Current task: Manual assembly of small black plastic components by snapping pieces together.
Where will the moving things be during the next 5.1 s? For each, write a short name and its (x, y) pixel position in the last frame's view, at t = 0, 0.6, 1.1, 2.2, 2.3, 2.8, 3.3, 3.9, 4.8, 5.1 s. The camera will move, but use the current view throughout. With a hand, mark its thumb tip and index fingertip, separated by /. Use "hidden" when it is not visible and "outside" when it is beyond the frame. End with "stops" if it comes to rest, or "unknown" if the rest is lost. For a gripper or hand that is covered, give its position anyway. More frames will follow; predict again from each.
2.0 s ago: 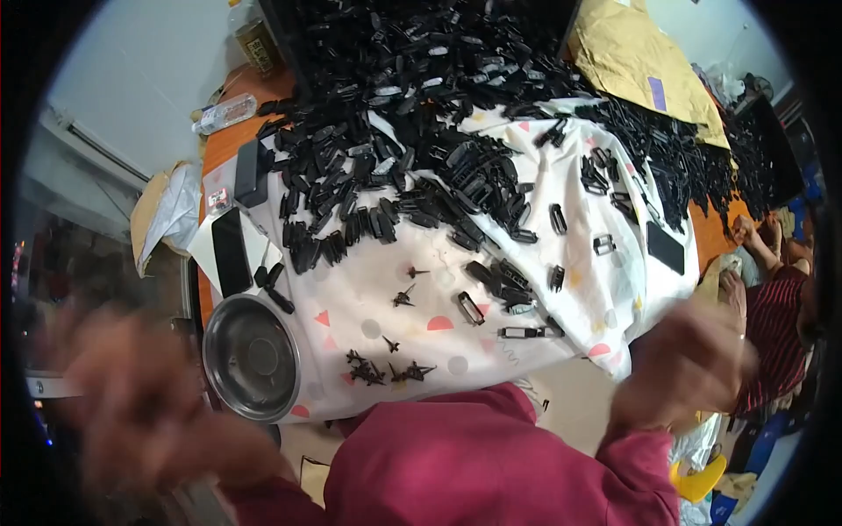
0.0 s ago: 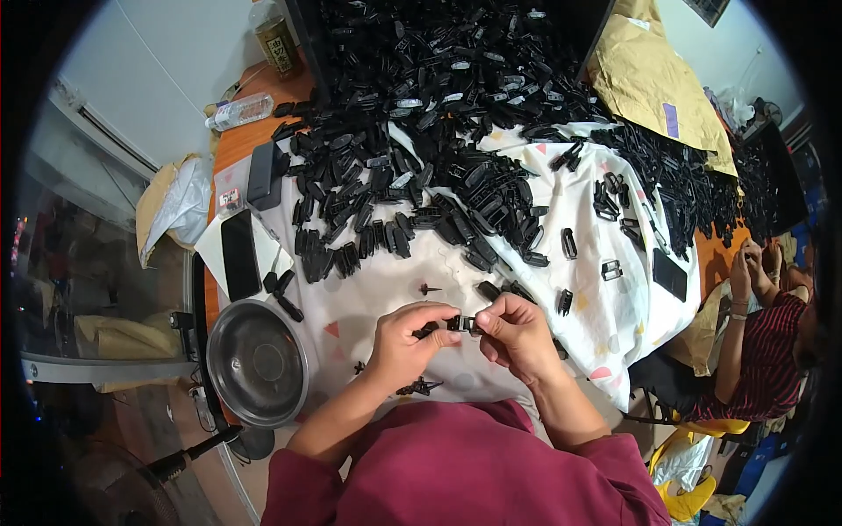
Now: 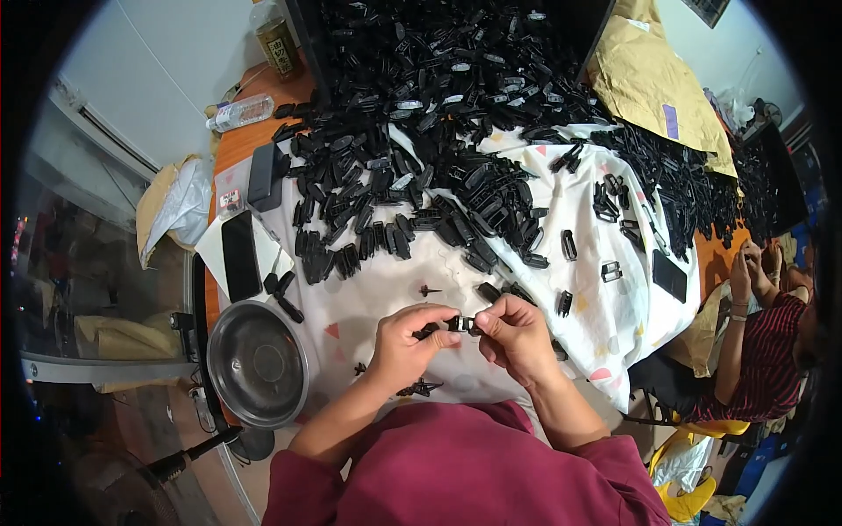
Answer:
black plastic clip frame: (479, 326) (447, 334) hidden hidden hidden hidden hidden hidden hidden hidden
black plastic clip frame: (528, 356) (528, 356) (526, 355) (478, 334) (483, 331) (466, 334) hidden hidden hidden hidden
shiny clip frame: (610, 271) (610, 271) (610, 271) (610, 271) (610, 271) (610, 271) (610, 271) (610, 271) (605, 273) (584, 253)
small bunch of black clip parts: (514, 305) (514, 305) (514, 305) (514, 305) (514, 305) (514, 305) (514, 305) (514, 305) (426, 298) (421, 299)
left hand: (455, 337)/(451, 316) (432, 336)/(441, 322) (287, 343)/(278, 327) (458, 344)/(459, 311) (457, 344)/(457, 309) (459, 344)/(461, 316) (400, 256)/(400, 257) (412, 287)/(399, 283) (440, 316)/(428, 282) (455, 320)/(442, 283)
right hand: (482, 316)/(486, 325) (451, 348)/(452, 335) (525, 366)/(528, 345) (486, 326)/(478, 324) (494, 322)/(485, 323) (472, 326)/(470, 324) (504, 336)/(506, 323) (519, 351)/(521, 326) (609, 282)/(609, 262) (575, 265)/(580, 239)

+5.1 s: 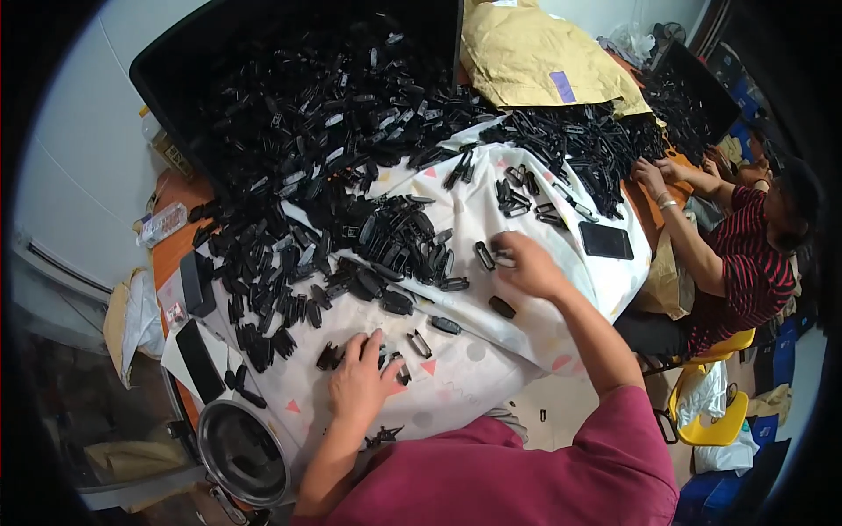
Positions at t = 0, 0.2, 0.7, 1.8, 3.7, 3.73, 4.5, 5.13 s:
black plastic clip frame: (484, 255) (455, 242) hidden hidden hidden hidden hidden hidden
bunch of black plastic clip parts: (399, 243) (399, 243) (391, 221) (309, 370) stops
left hand: (398, 365)/(374, 335) (400, 360)/(381, 331) (392, 251)/(369, 200) (319, 374)/(310, 360) (361, 382)/(366, 368) (361, 378)/(366, 366) (317, 354)/(305, 351) (323, 383)/(319, 380)
right hand: (501, 271)/(498, 244) (439, 289)/(445, 236) (412, 240)/(411, 197) (387, 338)/(374, 323) (392, 400)/(382, 375) (393, 399)/(384, 372) (455, 325)/(453, 308) (411, 316)/(416, 313)

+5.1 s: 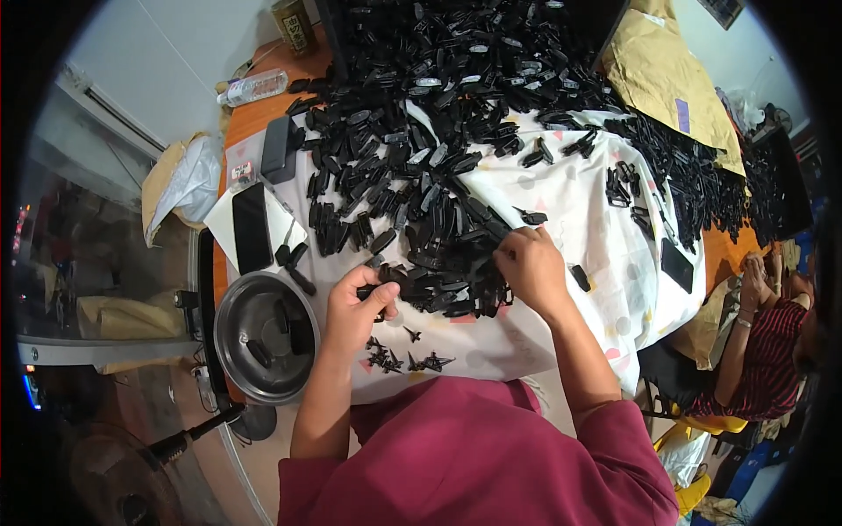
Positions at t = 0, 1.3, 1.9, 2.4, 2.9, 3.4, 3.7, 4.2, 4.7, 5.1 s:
black plastic clip: (371, 291) (457, 290) (292, 334) hidden hidden hidden hidden hidden hidden hidden
black plastic clip: hidden hidden hidden (494, 259) (453, 278) (441, 297) hidden hidden hidden hidden
black plastic clip body: hidden hidden hidden hidden hidden hidden (350, 266) (386, 274) (401, 275) (400, 283)
black plastic clip frame: hidden hidden hidden hidden hidden hidden hidden (429, 243) (433, 267) (446, 274)
left hand: (395, 287)/(390, 283) (460, 296)/(463, 274) (297, 331)/(285, 319) (390, 243)/(388, 233) (439, 290)/(438, 263) (423, 295)/(428, 278) (354, 261)/(350, 250) (399, 273)/(398, 256) (402, 277)/(409, 267) (420, 283)/(416, 265)
right hand: (503, 253)/(507, 252) (472, 306)/(472, 279) (485, 241)/(480, 226) (485, 270)/(490, 245) (482, 293)/(470, 270) (444, 310)/(441, 287) (400, 244)/(415, 234) (422, 250)/(415, 228) (430, 281)/(418, 255) (446, 281)/(430, 252)

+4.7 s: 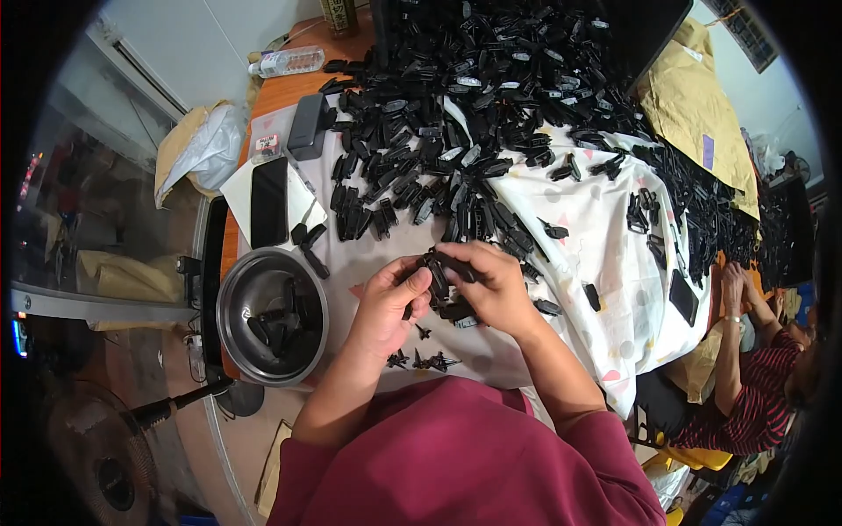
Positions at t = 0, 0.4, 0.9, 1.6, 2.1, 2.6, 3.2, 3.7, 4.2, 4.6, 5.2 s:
black plastic clip body: (424, 270) (422, 277) (427, 279) (445, 284) (453, 302) (459, 302) hidden hidden hidden hidden hidden
black plastic clip frame: (457, 266) (472, 274) (483, 274) (490, 277) (488, 299) (472, 301) hidden hidden hidden hidden hidden
black plastic clip: hidden hidden hidden hidden hidden hidden hidden (373, 263) (431, 279) (449, 280) (454, 281)
left hand: (425, 271)/(432, 262) (443, 280)/(439, 261) (453, 285)/(450, 262) (472, 298)/(461, 270) (465, 304)/(460, 280) (459, 299)/(465, 280) (409, 274)/(401, 267) (377, 284)/(374, 244) (429, 296)/(421, 263) (438, 297)/(431, 265) (447, 301)/(444, 272)
right hand: (451, 279)/(443, 251) (469, 282)/(460, 250) (481, 284)/(476, 255) (500, 291)/(498, 265) (503, 308)/(492, 282) (474, 317)/(477, 294) (487, 257)/(486, 247) (430, 264)/(419, 230) (470, 259)/(460, 261) (493, 262)/(483, 261) (479, 279)/(481, 286)

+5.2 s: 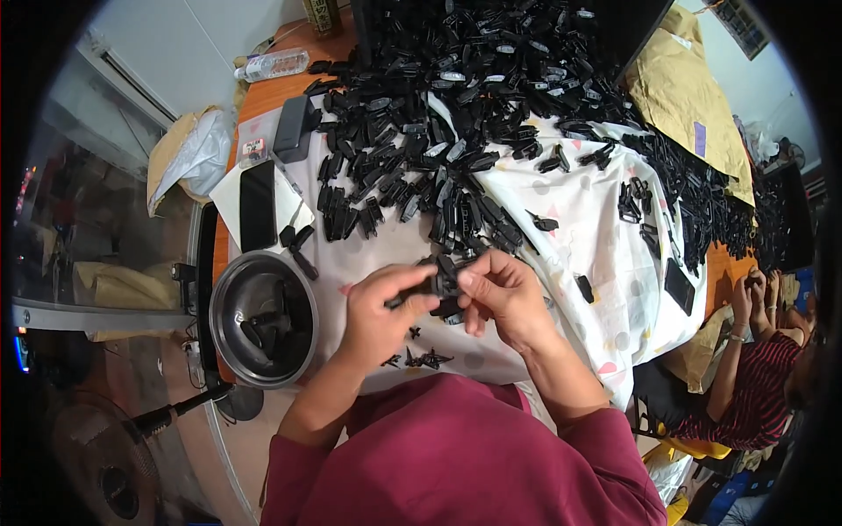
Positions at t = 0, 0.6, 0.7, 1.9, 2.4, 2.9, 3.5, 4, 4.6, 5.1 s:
black plastic clip: hidden (457, 274) (457, 271) (451, 267) (439, 281) hidden hidden hidden hidden hidden
black plastic clip: hidden hidden hidden hidden hidden hidden (435, 289) (437, 293) (452, 301) (448, 299)
left hand: (434, 298)/(430, 269) (301, 306)/(287, 288) (307, 303)/(294, 285) (439, 282)/(436, 254) (435, 291)/(440, 269) (388, 277)/(391, 271) (437, 313)/(425, 289) (430, 295)/(425, 273) (441, 312)/(438, 287) (437, 313)/(436, 283)
right hand: (465, 275)/(468, 283) (460, 287)/(465, 276) (464, 280)/(468, 269) (469, 274)/(465, 253) (459, 304)/(450, 280) (470, 276)/(474, 261) (449, 290)/(449, 261) (457, 304)/(455, 289) (473, 295)/(464, 293) (466, 293)/(464, 291)

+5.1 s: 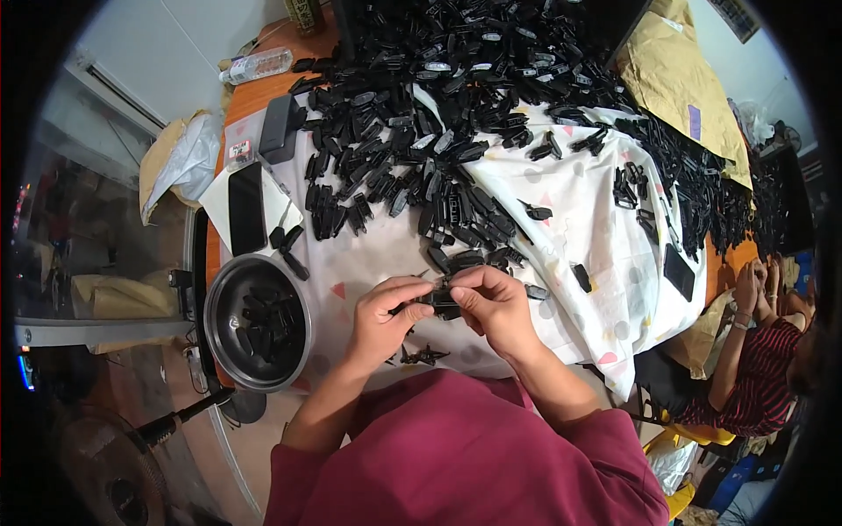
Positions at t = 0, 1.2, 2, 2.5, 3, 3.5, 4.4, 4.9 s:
black plastic clip: (441, 295) (420, 301) hidden hidden hidden hidden hidden hidden
black plastic clip body: hidden hidden (391, 255) (408, 268) (423, 286) (419, 295) hidden hidden
black plastic clip frame: hidden hidden hidden (450, 261) (451, 282) (429, 291) hidden hidden
black plastic clip frame: hidden hidden (413, 236) (413, 236) (413, 236) (413, 236) (421, 247) (474, 247)
left hand: (431, 309)/(428, 278) (393, 285)/(412, 287) (397, 262)/(384, 258) (421, 278)/(417, 253) (430, 298)/(429, 271) (405, 290)/(417, 275) (275, 283)/(265, 269) (412, 232)/(412, 211)
right hand: (459, 288)/(457, 286) (440, 309)/(443, 303) (442, 250)/(448, 236) (460, 254)/(459, 265) (451, 273)/(462, 281) (431, 308)/(442, 302) (429, 258)/(426, 236) (481, 247)/(472, 235)

